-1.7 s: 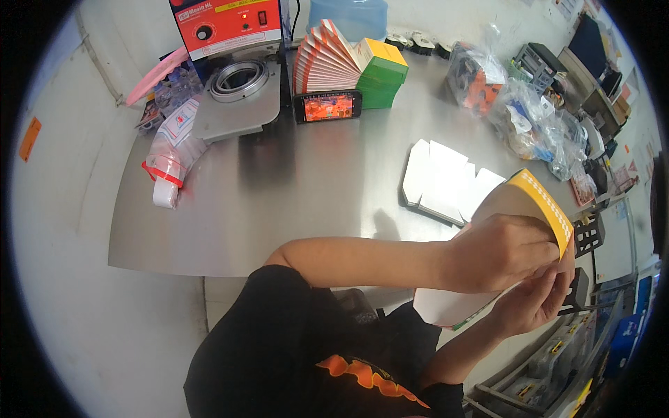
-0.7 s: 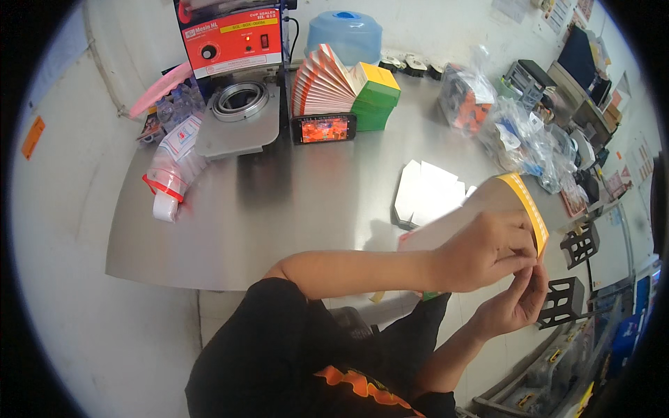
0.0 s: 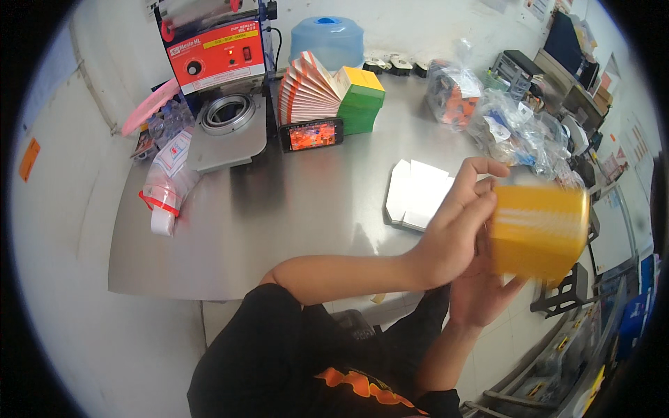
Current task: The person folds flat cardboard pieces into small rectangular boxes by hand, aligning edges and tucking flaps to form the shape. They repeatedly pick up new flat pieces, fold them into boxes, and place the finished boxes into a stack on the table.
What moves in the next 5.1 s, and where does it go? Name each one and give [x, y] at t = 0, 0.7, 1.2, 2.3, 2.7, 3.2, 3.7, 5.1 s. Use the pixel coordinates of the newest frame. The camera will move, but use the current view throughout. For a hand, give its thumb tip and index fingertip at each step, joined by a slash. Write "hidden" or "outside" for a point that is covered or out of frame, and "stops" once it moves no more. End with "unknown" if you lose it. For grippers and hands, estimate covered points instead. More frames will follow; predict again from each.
printed cardboard food box: [528, 230] [502, 238] [391, 51] [341, 77] [333, 77] [332, 89] [326, 96] [335, 79]
printed cardboard food box: [423, 195] [423, 195] [423, 195] [423, 195] [423, 195] [423, 195] [423, 195] [454, 205]
left hand: [497, 194]/[509, 184] [496, 202]/[484, 196] [372, 54]/[350, 42] [314, 79]/[304, 63] [313, 89]/[297, 73] [312, 101]/[299, 89] [313, 110]/[300, 97] [410, 244]/[402, 203]
right hand: [522, 271]/[510, 230] [512, 218]/[528, 202] [386, 62]/[432, 52] [341, 81]/[367, 82] [334, 78]/[349, 70] [331, 87]/[344, 75] [330, 91]/[343, 74] [428, 198]/[423, 202]

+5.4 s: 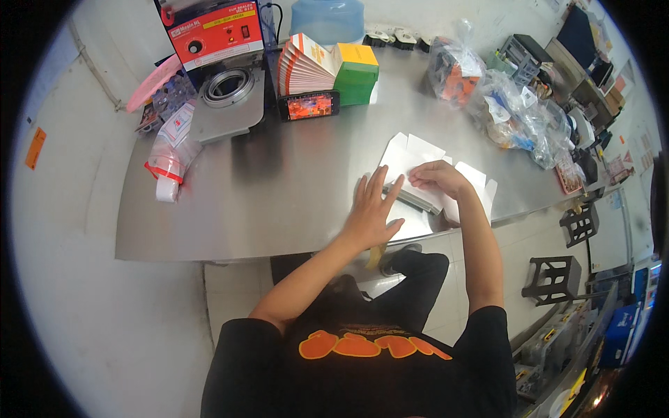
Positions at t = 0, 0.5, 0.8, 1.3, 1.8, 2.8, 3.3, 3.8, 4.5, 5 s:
printed cardboard food box: [434, 178] [430, 180] [430, 176] [431, 184] [431, 172] [473, 158] [368, 223] [345, 208] [352, 210] [357, 197]
left hand: [401, 219]/[401, 176] [401, 222]/[409, 194] [401, 223]/[404, 200] [423, 192]/[406, 168] [449, 206]/[443, 203] [454, 262]/[454, 229] [404, 221]/[400, 205] [398, 226]/[395, 210] [399, 222]/[394, 203] [401, 222]/[395, 202]
right hand: [418, 173]/[410, 173] [424, 179]/[416, 176] [427, 169]/[424, 165] [437, 218]/[439, 211] [450, 223]/[455, 220] [485, 212]/[497, 198] [423, 214]/[419, 208] [409, 219]/[405, 215] [412, 217]/[414, 216] [408, 221]/[413, 222]

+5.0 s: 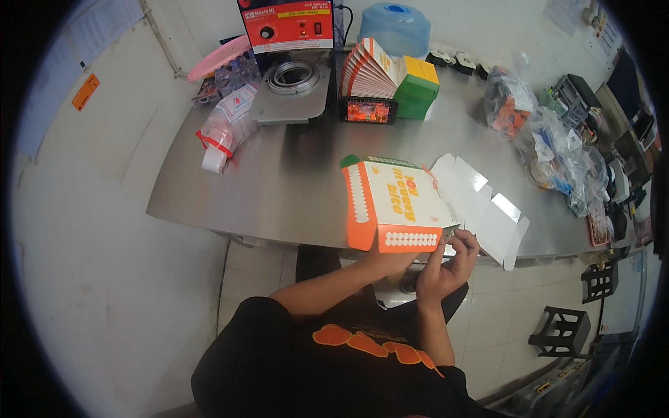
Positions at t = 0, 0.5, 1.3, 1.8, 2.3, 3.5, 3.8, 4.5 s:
printed cardboard food box: [400, 204] [395, 217] [389, 224] [422, 249] [415, 277] [410, 261] [410, 260] [392, 246]
left hand: [435, 238]/[433, 217] [438, 239]/[436, 217] [434, 250]/[433, 224] [437, 272]/[434, 274] [426, 240]/[448, 231] [448, 243]/[446, 237] [446, 239]/[444, 236] [446, 245]/[446, 239]
right hand: [442, 238]/[446, 240] [441, 239]/[446, 239] [436, 239]/[440, 231] [443, 256]/[442, 254] [448, 249]/[457, 237] [461, 246]/[456, 241] [455, 244]/[454, 239] [453, 241]/[454, 238]

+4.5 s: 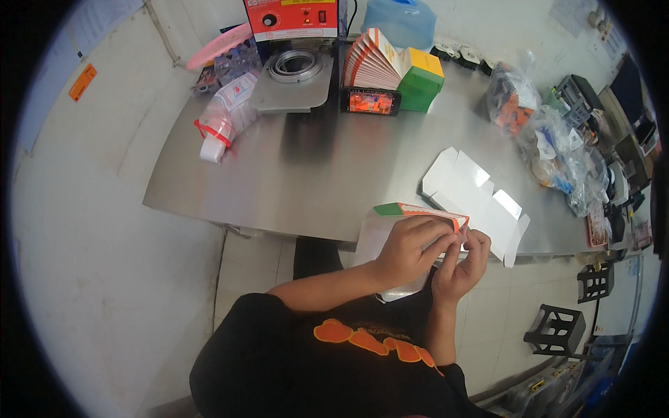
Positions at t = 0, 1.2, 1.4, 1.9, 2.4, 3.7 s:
printed cardboard food box: [394, 239] [388, 233] [396, 221] [393, 221] [391, 217] [392, 226]

